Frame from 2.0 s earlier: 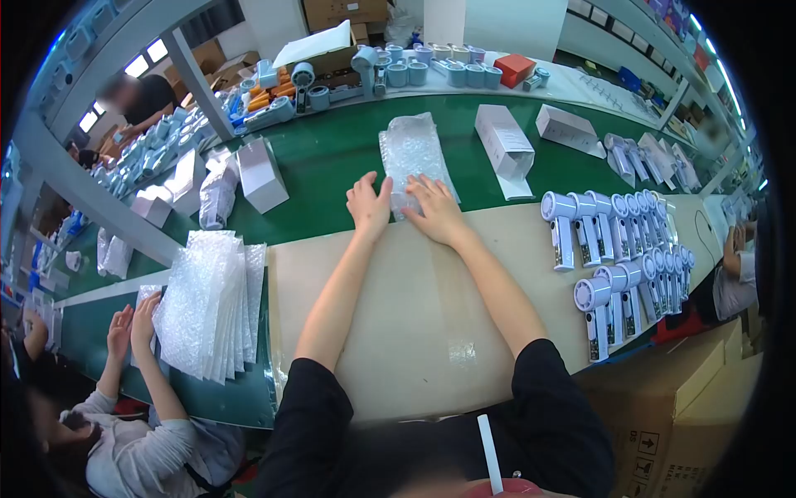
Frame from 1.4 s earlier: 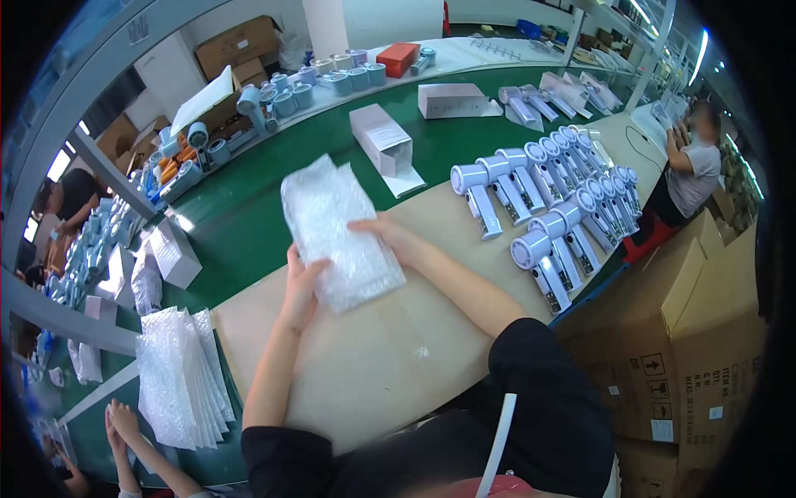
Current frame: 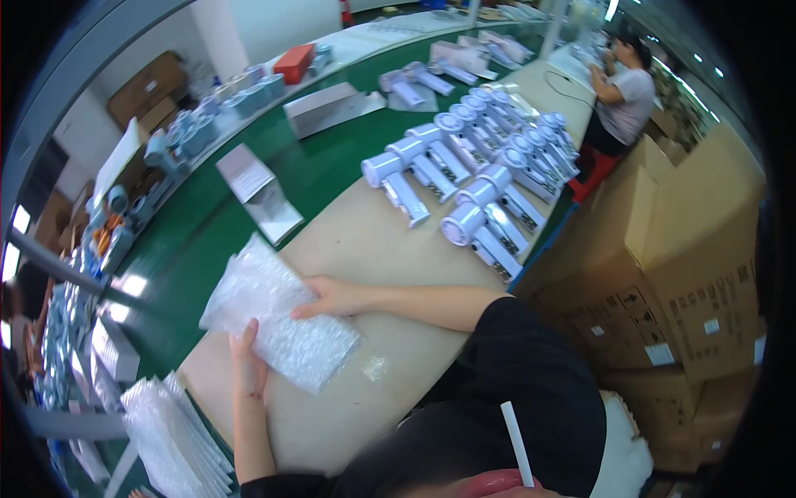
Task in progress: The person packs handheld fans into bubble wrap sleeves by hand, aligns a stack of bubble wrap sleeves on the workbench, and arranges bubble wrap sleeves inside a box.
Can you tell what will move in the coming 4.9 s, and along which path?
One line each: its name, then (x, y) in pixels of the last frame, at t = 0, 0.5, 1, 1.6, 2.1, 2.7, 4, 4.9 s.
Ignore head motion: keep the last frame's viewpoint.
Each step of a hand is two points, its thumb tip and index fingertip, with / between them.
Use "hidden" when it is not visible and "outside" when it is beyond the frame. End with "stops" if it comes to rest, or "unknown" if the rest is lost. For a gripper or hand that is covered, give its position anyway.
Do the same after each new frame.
stack of bubble wrap sleeves: (279, 314) (269, 316) (127, 407) (109, 450) (130, 495) (167, 446) hidden hidden
left hand: (248, 321)/(245, 302) (250, 325)/(246, 306) (145, 454)/(128, 431) (117, 478)/(102, 463) (114, 476)/(107, 462) (143, 430)/(113, 412) (308, 287)/(295, 270) (314, 292)/(304, 276)
right hand: (294, 319)/(280, 303) (301, 326)/(284, 293) (299, 328)/(286, 315) (304, 327)/(296, 325) (303, 322)/(298, 323) (302, 325)/(298, 326) (315, 266)/(309, 262) (308, 172)/(315, 148)

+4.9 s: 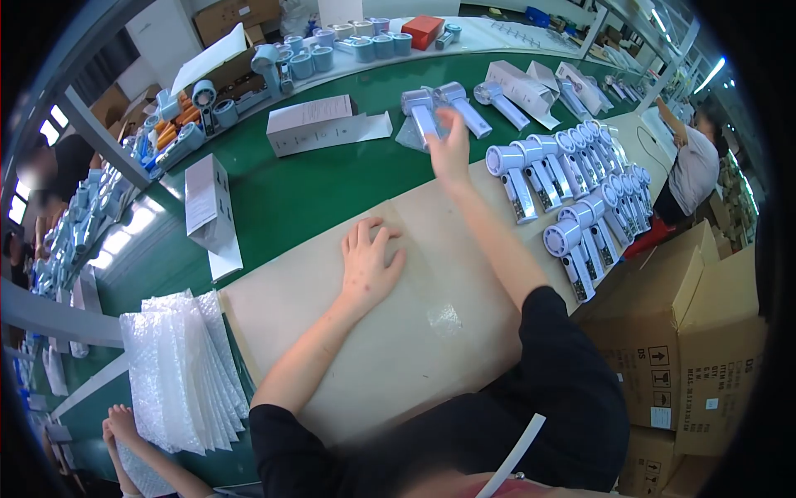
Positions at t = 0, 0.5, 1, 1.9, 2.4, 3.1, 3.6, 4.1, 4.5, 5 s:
lavender handheld fan: (464, 108) (454, 105) (312, 214) (182, 429) (206, 412) (186, 478) (196, 488) (229, 470) (230, 475) (286, 301)
left hand: (400, 253)/(395, 234) (398, 244)/(389, 219) (243, 181)/(187, 142) (113, 460)/(99, 390) (164, 495)/(151, 433) outside/(129, 450) outside/(119, 457) outside/(128, 439) outside/(158, 431) (231, 444)/(208, 259)
right hand: (427, 131)/(441, 111) (441, 123)/(465, 120) (408, 250)/(432, 175) (462, 440)/(456, 441) (557, 355)/(558, 354) (589, 338)/(593, 337) (581, 332)/(582, 335) (588, 305)/(590, 310) (604, 291)/(604, 293) (648, 272)/(617, 269)

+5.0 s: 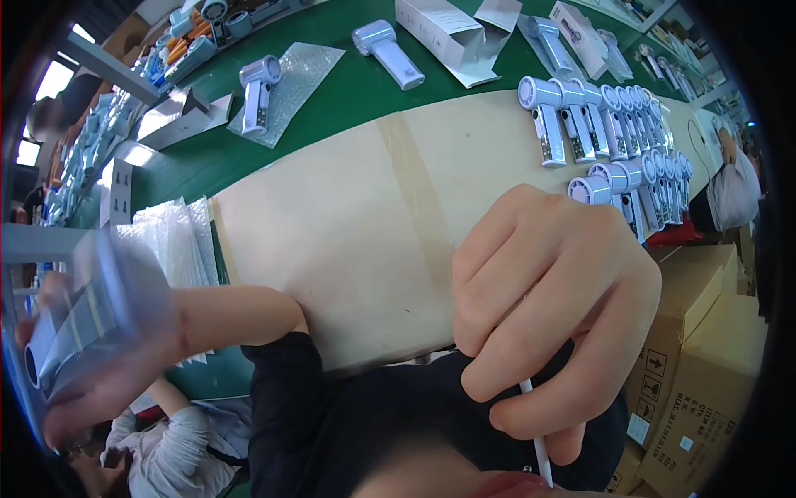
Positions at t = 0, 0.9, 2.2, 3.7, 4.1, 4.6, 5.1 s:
lavender handheld fan: (81, 330) (234, 67) outside (395, 220) (387, 189) (355, 166) (210, 97)
bubble wrap sleeve: hidden hidden (162, 274) (311, 208) (338, 177) (334, 167) (206, 96)
lavender handheld fan: (388, 52) (388, 52) (388, 52) (388, 52) (388, 52) (388, 52) (194, 141)
right hand: (532, 467)/(490, 410) (632, 165)/(550, 100) outside/(436, 41) (440, 241)/(425, 204) (408, 177)/(389, 210) (405, 155)/(370, 129) (194, 96)/(196, 88)

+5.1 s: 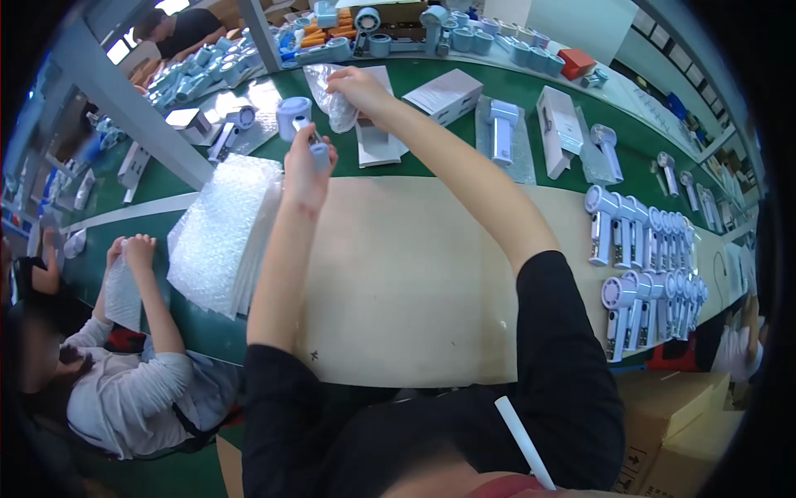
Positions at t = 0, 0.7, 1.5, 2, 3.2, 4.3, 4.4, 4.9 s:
lavender handheld fan: (336, 100) (210, 166) stops
bubble wrap sleeve: (332, 96) (210, 166) stops
lavender handheld fan: (302, 128) (223, 128) (154, 195) (348, 114) (209, 227) (346, 222) (311, 167) (299, 92)
left hand: (313, 125)/(318, 131) (246, 104)/(207, 80) (159, 157)/(181, 129) (354, 89)/(373, 77) (152, 267)/(196, 126) (294, 216)/(250, 186) (270, 228)/(222, 196) (272, 241)/(226, 214)
right hand: (323, 91)/(324, 85) (427, 222)/(422, 223) (471, 233)/(465, 231) (486, 217)/(472, 221) (535, 205)/(499, 231) (366, 231)/(341, 169) (326, 179)/(313, 122) (286, 135)/(278, 117)

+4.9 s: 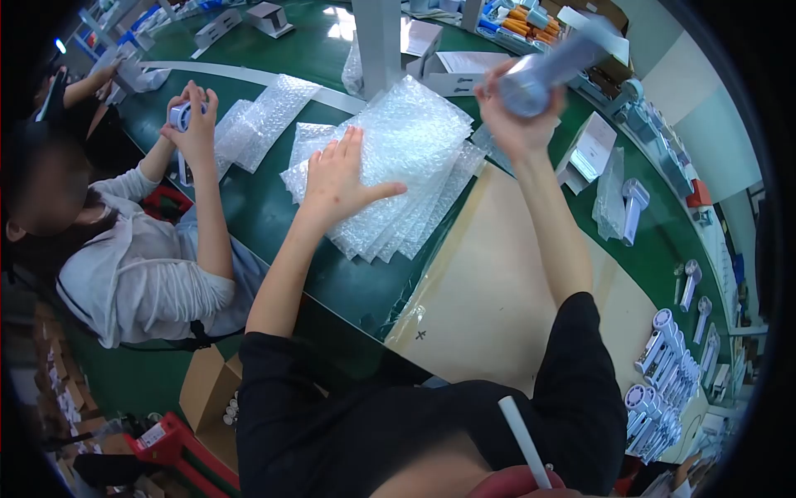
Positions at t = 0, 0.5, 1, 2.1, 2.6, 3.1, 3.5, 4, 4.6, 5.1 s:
lavender handheld fan: (550, 72) (487, 109) (734, 275) (708, 283) (677, 312) hidden outside outside outside (616, 266)
lavender handheld fan: hidden hidden (511, 100) (538, 253) stops
bubble wrap sleeve: (510, 140) (510, 140) (483, 113) (555, 290) stops
left hand: (400, 191)/(354, 129) (398, 189)/(352, 129) (515, 128)/(496, 79) (580, 260)/(573, 196) (682, 334)/(669, 289) unknown
right hand: (506, 100)/(496, 72) (499, 131)/(510, 102) (730, 294)/(732, 247) (723, 314)/(728, 243) (660, 332)/(702, 271) (709, 285)/(717, 238) (713, 263)/(710, 221) (708, 261)/(703, 225) (706, 300)/(669, 265) (644, 305)/(575, 273)

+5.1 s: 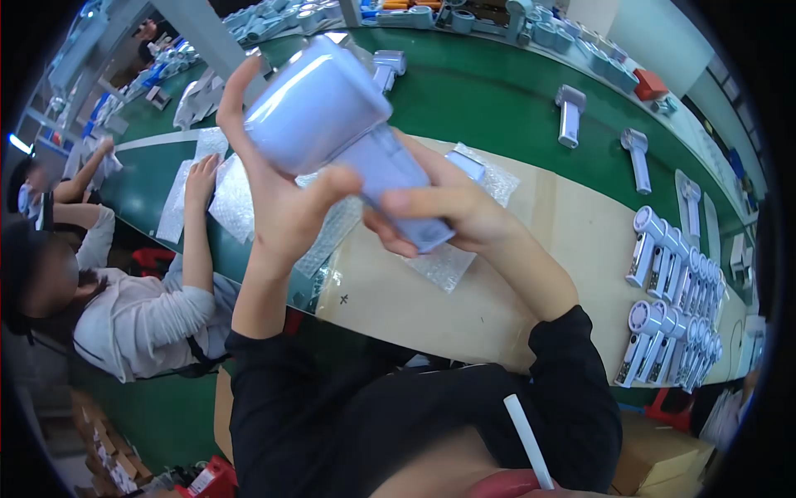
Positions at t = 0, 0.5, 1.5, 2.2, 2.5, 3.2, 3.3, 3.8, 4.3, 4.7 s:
lavender handheld fan: (348, 139) (408, 110) (474, 130) (423, 262) (411, 273) (452, 253) (478, 272) (247, 226) (86, 251) (404, 201)
bubble wrap sleeve: (330, 224) (336, 212) (365, 232) (350, 247) (361, 238) (342, 160) (353, 185) (412, 206) stops
left hand: (355, 158)/(278, 74) (278, 250)/(297, 235) (407, 296)/(398, 287) (390, 248)/(396, 248) (406, 264)/(404, 263) (331, 155)/(300, 133) (346, 174)/(304, 139) (231, 223)/(213, 167) (104, 296)/(122, 254) (400, 226)/(355, 153)
right hand: (408, 156)/(341, 173) (453, 97)/(369, 172) (507, 133)/(448, 140) (446, 294)/(444, 264) (446, 301)/(442, 270) (487, 279)/(472, 268) (513, 296)/(495, 278) (457, 252)/(460, 187) (474, 225)/(458, 228) (419, 257)/(418, 225)

